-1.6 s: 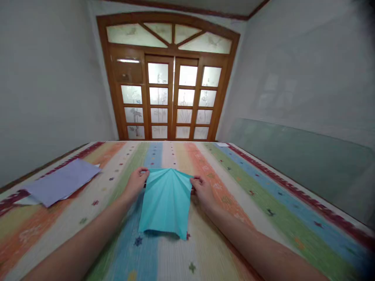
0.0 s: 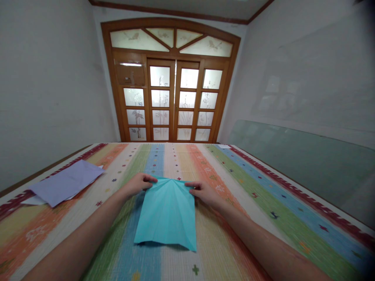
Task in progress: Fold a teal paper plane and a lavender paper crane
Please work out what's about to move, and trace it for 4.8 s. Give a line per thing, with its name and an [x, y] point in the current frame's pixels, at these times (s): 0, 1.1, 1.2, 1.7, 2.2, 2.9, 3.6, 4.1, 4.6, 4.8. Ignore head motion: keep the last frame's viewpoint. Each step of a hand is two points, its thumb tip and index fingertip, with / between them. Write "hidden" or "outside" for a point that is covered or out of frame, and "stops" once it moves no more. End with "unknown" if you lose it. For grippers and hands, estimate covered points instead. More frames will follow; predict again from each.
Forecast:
teal sheet of paper: [168, 211] [171, 204] [171, 204] [172, 207] [170, 203] [170, 198] [152, 170] [115, 173] [73, 175] [75, 175]
left hand: [154, 187]/[158, 182] [155, 181]/[155, 178] [155, 182]/[156, 177] [155, 184]/[156, 180] [154, 181]/[153, 178] [153, 179]/[150, 171] [136, 166]/[129, 163] unknown
right hand: [189, 192]/[184, 185] [191, 187]/[189, 182] [191, 189]/[188, 182] [191, 188]/[189, 182] [191, 187]/[190, 182] [193, 184]/[192, 175] [198, 178]/[201, 168] [196, 181]/[196, 172] [196, 181]/[194, 174] [195, 183]/[192, 177]

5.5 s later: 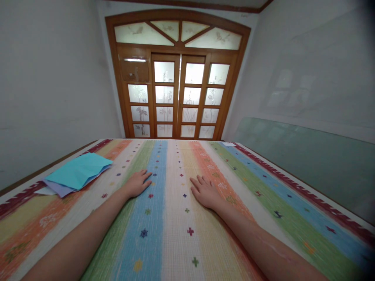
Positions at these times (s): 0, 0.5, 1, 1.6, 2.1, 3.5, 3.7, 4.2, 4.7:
left hand: [151, 182]/[152, 174] [153, 180]/[151, 174] [161, 175]/[154, 171] [158, 175]/[156, 169] [158, 176]/[156, 170] [149, 175]/[155, 174] [151, 176]/[155, 177] [156, 173]/[156, 177] [156, 172]/[152, 179]
right hand: [193, 188]/[192, 179] [192, 190]/[192, 180] [193, 174]/[195, 168] [192, 176]/[190, 170] [191, 178]/[186, 175] [199, 177]/[197, 178] [198, 177]/[197, 179] [194, 170]/[195, 175] [195, 171]/[195, 170]

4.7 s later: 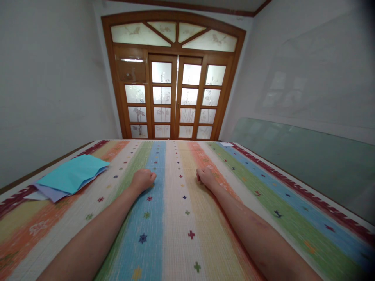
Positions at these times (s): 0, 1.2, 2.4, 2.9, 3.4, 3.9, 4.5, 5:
teal sheet of paper: [75, 172] [75, 172] [75, 172] [75, 172] [75, 172] [73, 172] [132, 155] [185, 214]
left hand: [154, 173]/[150, 180] [150, 176]/[154, 176] [151, 181]/[156, 182] [153, 180]/[157, 182] unknown
right hand: [194, 172]/[194, 170] [195, 169]/[192, 169] [199, 170]/[196, 160] [202, 172]/[199, 160] [202, 169]/[200, 160] [202, 171]/[197, 164] [201, 171]/[195, 167] [199, 172]/[194, 170]

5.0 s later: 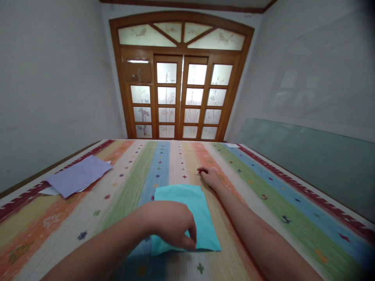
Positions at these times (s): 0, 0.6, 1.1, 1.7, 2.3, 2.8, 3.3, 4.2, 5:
teal sheet of paper: [189, 215] [183, 217] [183, 218] [183, 220] [183, 220] [183, 220] [183, 221] [182, 223] [183, 225]
left hand: [191, 245]/[192, 243] [165, 175]/[163, 180] [171, 184]/[167, 178] [176, 196]/[179, 193] [180, 205]/[181, 193] [178, 199]/[178, 190] [179, 202]/[183, 197] [177, 201]/[180, 191] [177, 201]/[183, 193]
right hand: [203, 174]/[198, 171] [199, 174]/[196, 174] [196, 182]/[195, 183] [195, 191]/[196, 188] [194, 191]/[196, 181] [194, 193]/[197, 189] [197, 190]/[197, 189] [195, 204]/[186, 203] [196, 210]/[187, 207]

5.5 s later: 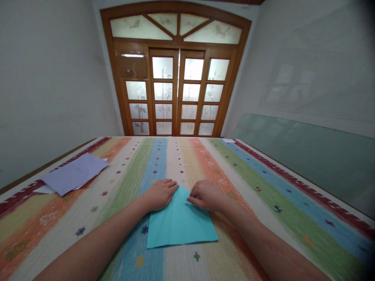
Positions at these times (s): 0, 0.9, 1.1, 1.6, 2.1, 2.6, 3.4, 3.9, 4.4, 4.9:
teal sheet of paper: [181, 217] [181, 217] [181, 217] [182, 214] [185, 193] [184, 181] [184, 185] stops
left hand: [174, 196]/[180, 188] [174, 195]/[181, 187] [175, 195]/[180, 187] [174, 189]/[177, 186] [168, 189]/[175, 185] [168, 184]/[171, 183] [173, 197]/[179, 196] [174, 196]/[180, 196] [174, 194]/[179, 188] [172, 199]/[180, 197]
right hand: [189, 200]/[193, 200] [194, 186]/[197, 188] [194, 193]/[190, 184] [194, 186]/[186, 180] [195, 181]/[187, 175] [192, 202]/[177, 192] [188, 199]/[191, 204] [188, 196]/[191, 200] [186, 191]/[186, 190] [188, 191]/[186, 189]

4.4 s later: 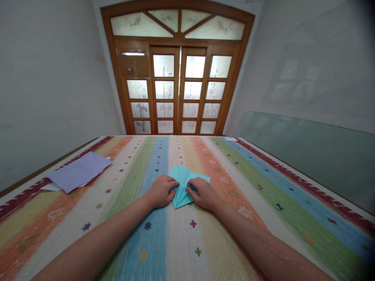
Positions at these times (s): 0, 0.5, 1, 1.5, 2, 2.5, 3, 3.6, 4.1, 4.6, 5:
teal sheet of paper: [183, 184] [184, 184] [183, 183] [184, 182] [184, 182] [184, 183] [184, 184] [185, 183] [190, 185] [202, 208] [201, 209]
left hand: [176, 191]/[181, 186] [174, 197]/[182, 194] [179, 204]/[186, 198] [181, 213]/[187, 200] [182, 214]/[187, 200] [181, 214]/[184, 211] [181, 215]/[180, 216] [180, 211]/[184, 208] [175, 200]/[182, 200] [172, 201]/[179, 204] [176, 197]/[180, 194]
right hand: [188, 189]/[188, 188] [190, 189]/[188, 187] [189, 190]/[187, 188] [189, 193]/[185, 190] [189, 194]/[184, 190] [190, 204]/[184, 188] [203, 198]/[195, 182] [200, 192]/[194, 187] [198, 193]/[193, 191] [198, 186]/[194, 175] [190, 191]/[189, 176]

